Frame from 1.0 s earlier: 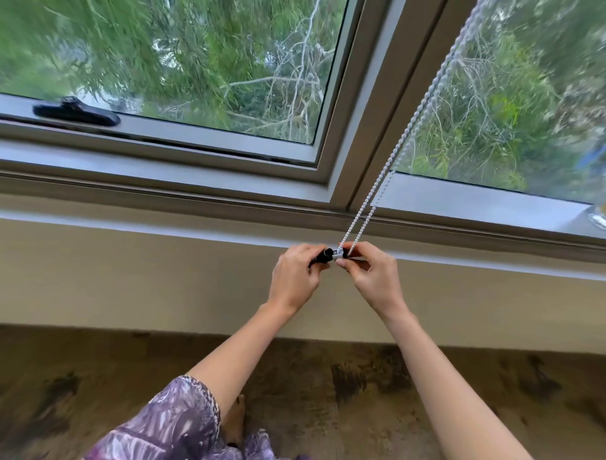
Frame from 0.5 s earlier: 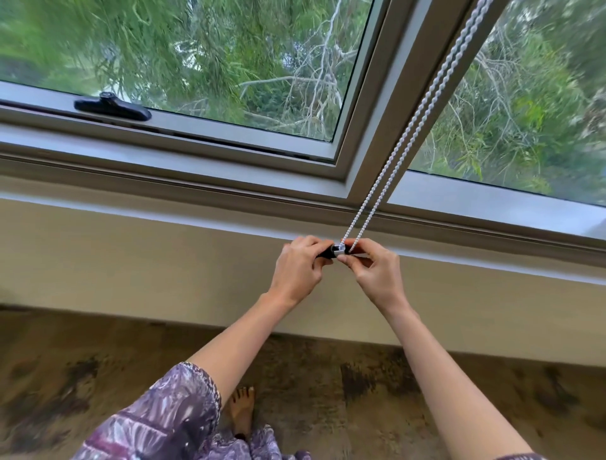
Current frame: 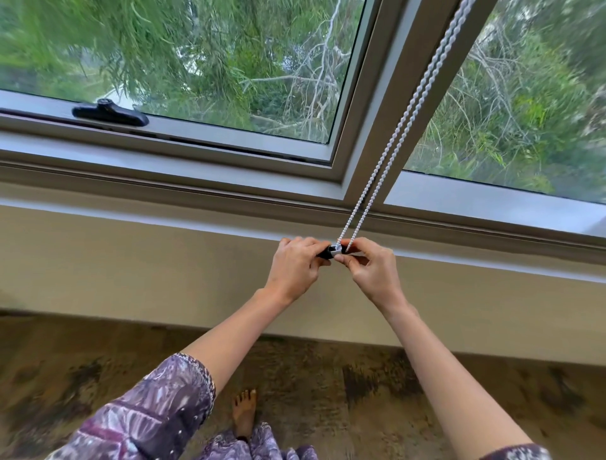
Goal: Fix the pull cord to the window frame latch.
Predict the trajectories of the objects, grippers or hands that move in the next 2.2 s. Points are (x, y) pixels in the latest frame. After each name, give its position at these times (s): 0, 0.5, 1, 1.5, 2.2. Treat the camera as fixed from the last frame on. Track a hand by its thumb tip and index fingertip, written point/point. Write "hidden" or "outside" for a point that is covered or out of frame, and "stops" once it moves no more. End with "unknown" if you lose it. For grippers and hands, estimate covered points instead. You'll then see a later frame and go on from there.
white beaded pull cord: (402, 128) (395, 130) (397, 127) (412, 111) (422, 104)
small black cord latch: (331, 251) (331, 252) (334, 253) (344, 253) (355, 266)
left hand: (323, 256)/(330, 245) (324, 259)/(329, 247) (329, 260)/(336, 245) (344, 266)/(351, 251) (352, 279)/(362, 267)
right hand: (337, 257)/(338, 246) (337, 253)/(342, 248) (343, 257)/(347, 252) (346, 256)/(348, 246) (353, 271)/(357, 260)

